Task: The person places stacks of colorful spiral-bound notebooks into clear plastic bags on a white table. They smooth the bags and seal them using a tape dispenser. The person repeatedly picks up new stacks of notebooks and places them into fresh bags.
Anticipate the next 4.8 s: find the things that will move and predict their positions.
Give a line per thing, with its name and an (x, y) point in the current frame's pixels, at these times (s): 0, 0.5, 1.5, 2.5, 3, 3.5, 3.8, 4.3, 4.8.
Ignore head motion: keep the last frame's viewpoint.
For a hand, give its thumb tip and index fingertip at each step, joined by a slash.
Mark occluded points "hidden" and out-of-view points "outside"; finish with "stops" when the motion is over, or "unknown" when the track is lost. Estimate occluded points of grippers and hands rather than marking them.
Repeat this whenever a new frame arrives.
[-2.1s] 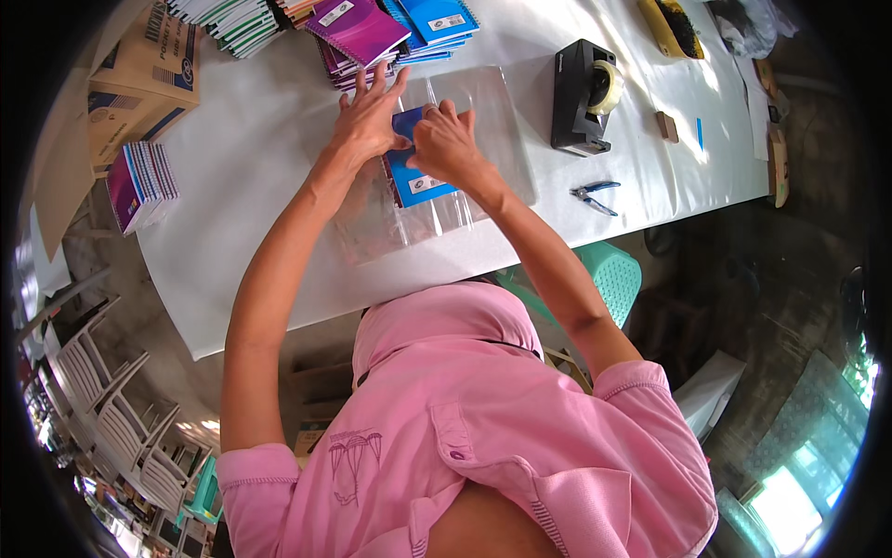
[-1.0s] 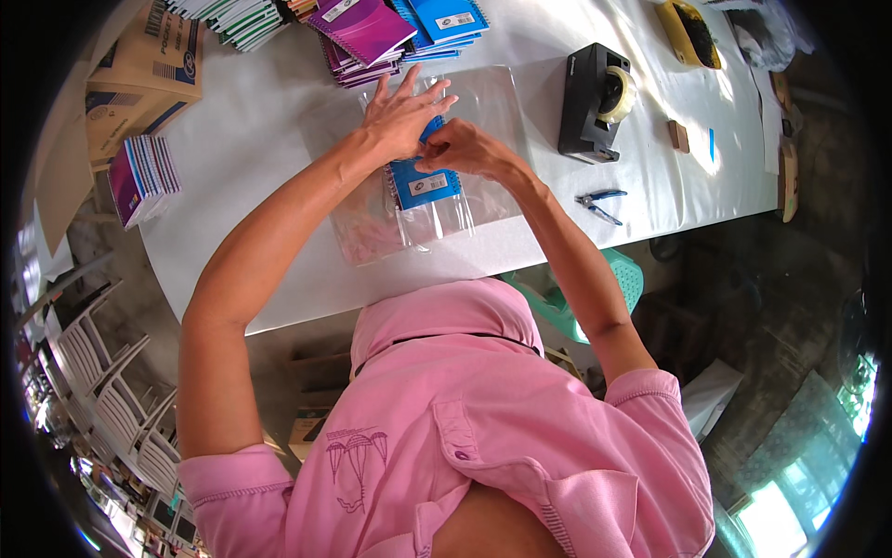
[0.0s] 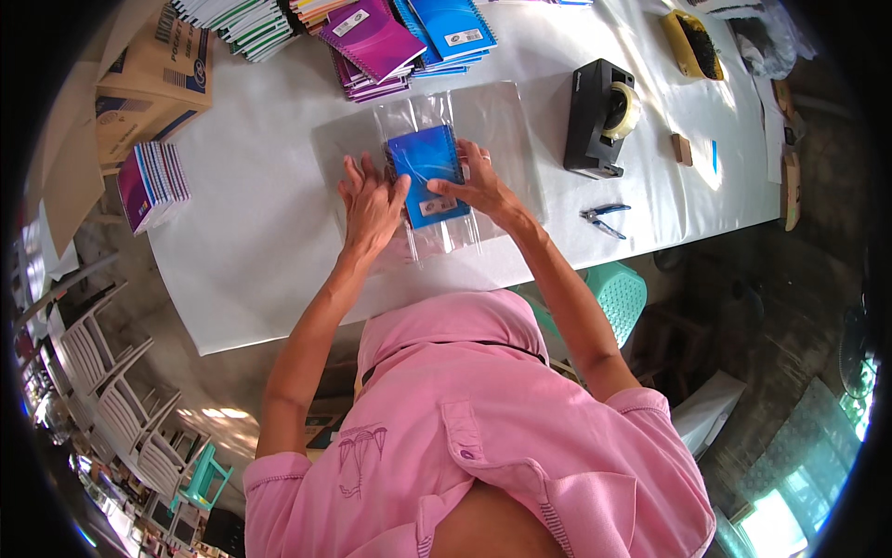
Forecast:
plastic-wrapped bundle of spiral notebooks: (428, 177) (436, 167) (440, 172) (438, 172) (445, 177) (449, 176) (448, 179) (453, 177) (452, 189)
blue-handled pliers: (602, 218) (602, 218) (602, 218) (602, 218) (602, 218) (622, 225) (652, 266) hidden hidden
left hand: (408, 180)/(388, 170) (422, 196)/(388, 129) (417, 211)/(411, 174) (421, 170)/(434, 142) (409, 206)/(437, 160) (404, 200)/(441, 157) (414, 200)/(445, 162) (444, 196)/(454, 144) (445, 200)/(453, 104)
right hand: (432, 187)/(453, 144) (459, 207)/(485, 121) (462, 223)/(460, 169) (452, 161)/(449, 151) (615, 147)/(624, 140) (603, 188)/(598, 185) (545, 186)/(535, 198) (461, 197)/(453, 218) (434, 229)/(395, 206)

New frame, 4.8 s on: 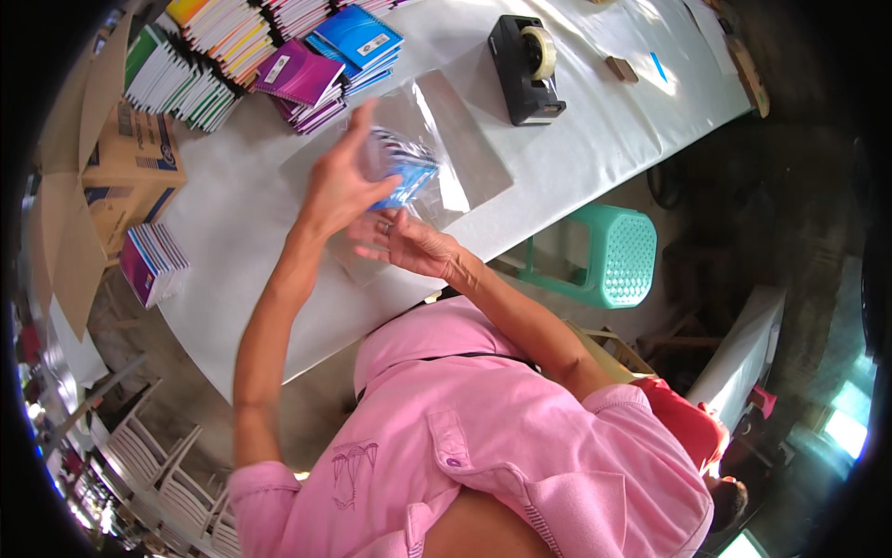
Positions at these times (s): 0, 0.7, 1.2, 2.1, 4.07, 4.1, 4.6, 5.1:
plastic-wrapped bundle of spiral notebooks: (400, 169) (374, 180) (372, 178) (376, 180) (379, 179) (378, 180) (379, 179) (389, 172)
left hand: (399, 182)/(373, 97) (376, 183)/(311, 137) (324, 172)/(303, 146) (363, 218)/(354, 186) (353, 209)/(375, 162) (353, 209)/(375, 162) (357, 207)/(378, 165) (389, 180)/(381, 139)
right hand: (398, 210)/(362, 207) (481, 162)/(487, 126) (433, 163)/(421, 134) (406, 204)/(392, 170) (574, 100)/(559, 98) (571, 108)/(558, 105) (394, 176)/(398, 193) (398, 197)/(410, 209)

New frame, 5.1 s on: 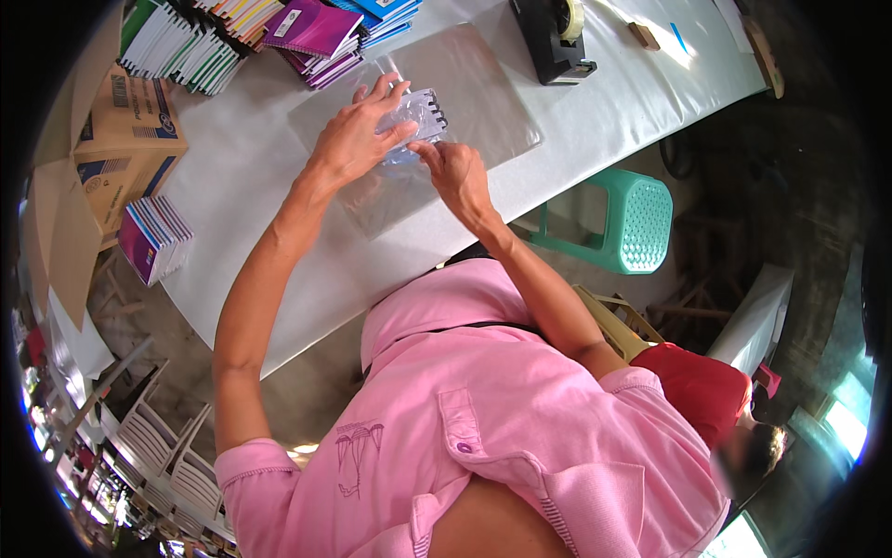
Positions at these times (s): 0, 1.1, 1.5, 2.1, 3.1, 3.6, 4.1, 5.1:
plastic-wrapped bundle of spiral notebooks: (410, 126) (161, 234) (158, 224) stops
stack of assorted colorful spiral notebooks: hidden hidden hidden hidden (426, 29) (352, 61) (316, 115) (323, 25)
left hand: (416, 129)/(406, 88) (410, 157)/(394, 125) (396, 161)/(378, 126) (321, 42)/(311, 12) (388, 11)/(401, 6) (314, 67)/(334, 59) (267, 122)/(299, 110) (278, 16)/(314, 15)
right hand: (421, 150)/(433, 163) (111, 252)/(115, 219) (359, 25)/(350, 18) outside outside (366, 29)/(379, 30) (346, 12)/(359, 17) outside

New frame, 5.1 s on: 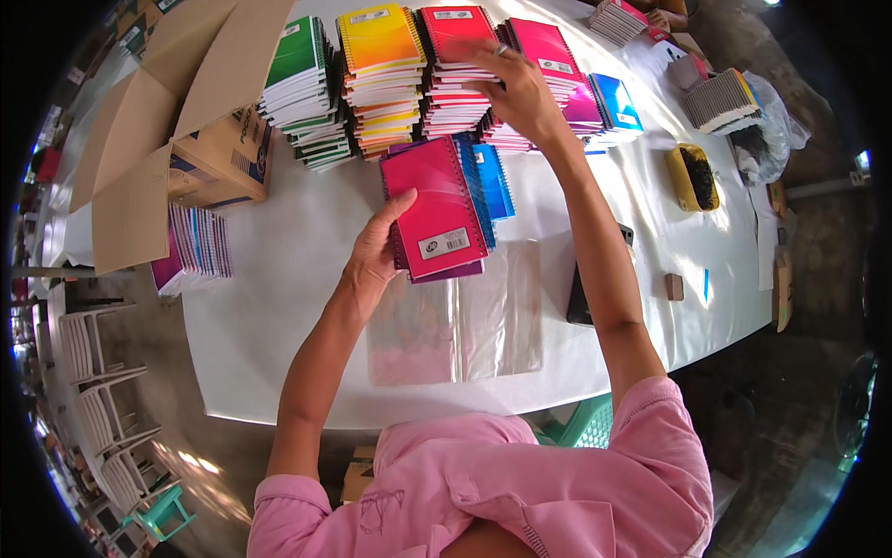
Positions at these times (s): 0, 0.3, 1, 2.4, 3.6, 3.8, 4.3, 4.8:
stack of assorted colorful spiral notebooks: (433, 209) (424, 207) (391, 211) (351, 214) (432, 190) (449, 199) (481, 246) (466, 252)
left hand: (405, 182)/(430, 184) (370, 172)/(416, 173) (346, 186)/(387, 175) (295, 196)/(342, 182) (376, 165)/(411, 155) (387, 158)/(440, 154) (425, 201)/(474, 204) (418, 235)/(442, 220)
right hand: (470, 84)/(450, 62) (488, 84)/(479, 65) (403, 241)/(379, 182) (385, 228)/(370, 211) (497, 72)/(485, 57) (532, 120)/(512, 107) (629, 112)/(654, 117) (505, 273)/(534, 243)

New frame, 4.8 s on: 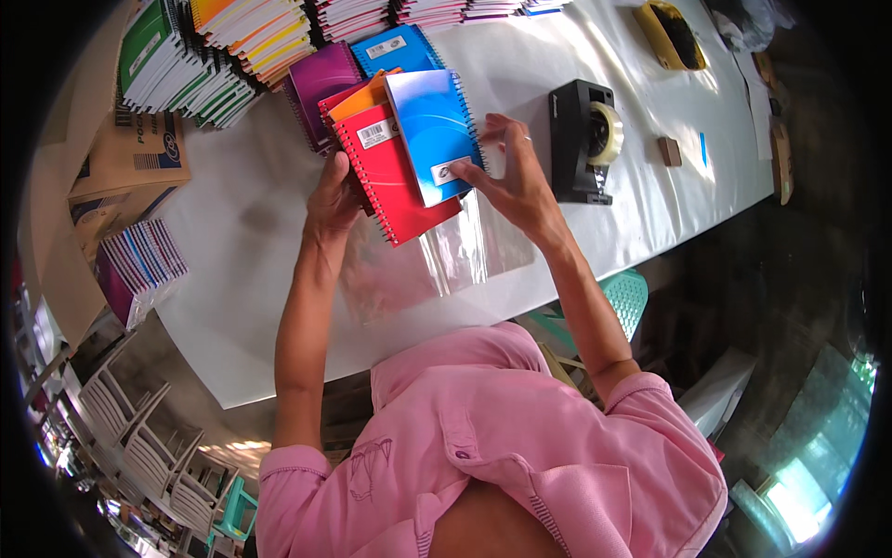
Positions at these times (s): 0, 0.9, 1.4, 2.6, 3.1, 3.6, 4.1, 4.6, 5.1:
stack of assorted colorful spiral notebooks: (406, 153) (389, 263) (403, 252) (426, 222) (426, 230) (414, 217) (421, 214) stops
clear plastic wrapping sheet: (435, 244) (435, 244) (435, 244) (435, 244) (435, 244) (435, 244) (435, 244) (436, 216) (437, 234)
left hand: (340, 153)/(372, 125) (389, 293)/(363, 229) (409, 305)/(357, 203) (412, 253)/(382, 206) (403, 250)/(378, 207) (396, 225)/(396, 214) (401, 227)/(400, 219) (404, 228)/(396, 214) (399, 227)/(374, 202)
right hand: (459, 165)/(487, 121) (464, 259)/(465, 191) (419, 289)/(417, 200) (431, 254)/(439, 189) (430, 258)/(443, 197) (414, 224)/(433, 201) (443, 210)/(451, 199) (525, 213)/(538, 211) (542, 220)/(544, 218)

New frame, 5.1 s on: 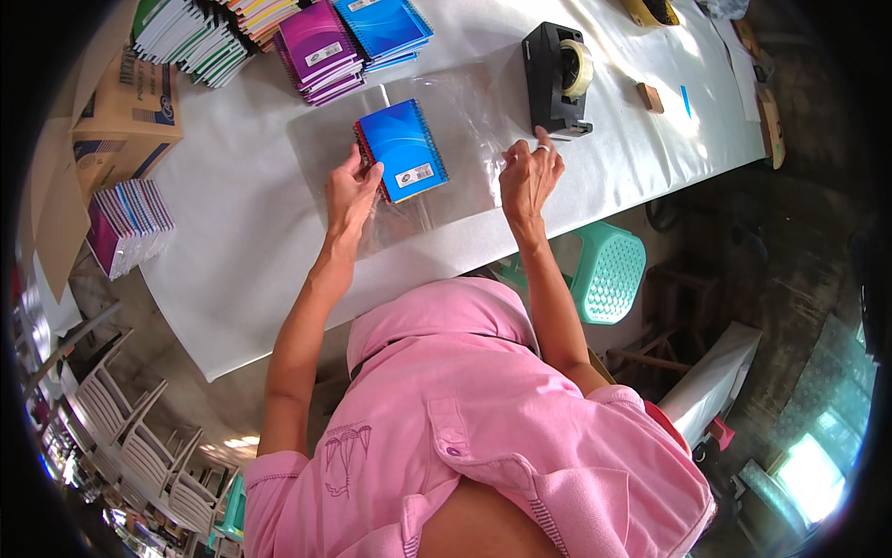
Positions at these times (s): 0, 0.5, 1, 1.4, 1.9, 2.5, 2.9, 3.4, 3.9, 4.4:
clear plastic wrapping sheet: (415, 158) (395, 151) (395, 158) (389, 161) (385, 165) (401, 160) (398, 161) (394, 164) (395, 162) (387, 164)
left hand: (380, 164)/(357, 145) (403, 162)/(365, 144) (394, 171)/(356, 145) (360, 185)/(321, 165) (356, 222)/(322, 192) (404, 219)/(369, 188) (393, 164)/(371, 155) (381, 153)/(346, 149) (380, 167)/(356, 156) (377, 175)/(343, 162)
right hand: (523, 149)/(524, 145) (405, 204)/(404, 191) (391, 45)/(362, 42) (422, 172)/(405, 163) (428, 170)/(408, 165) (399, 180)/(408, 177) (399, 184)/(403, 177) (403, 197)/(409, 185) stops

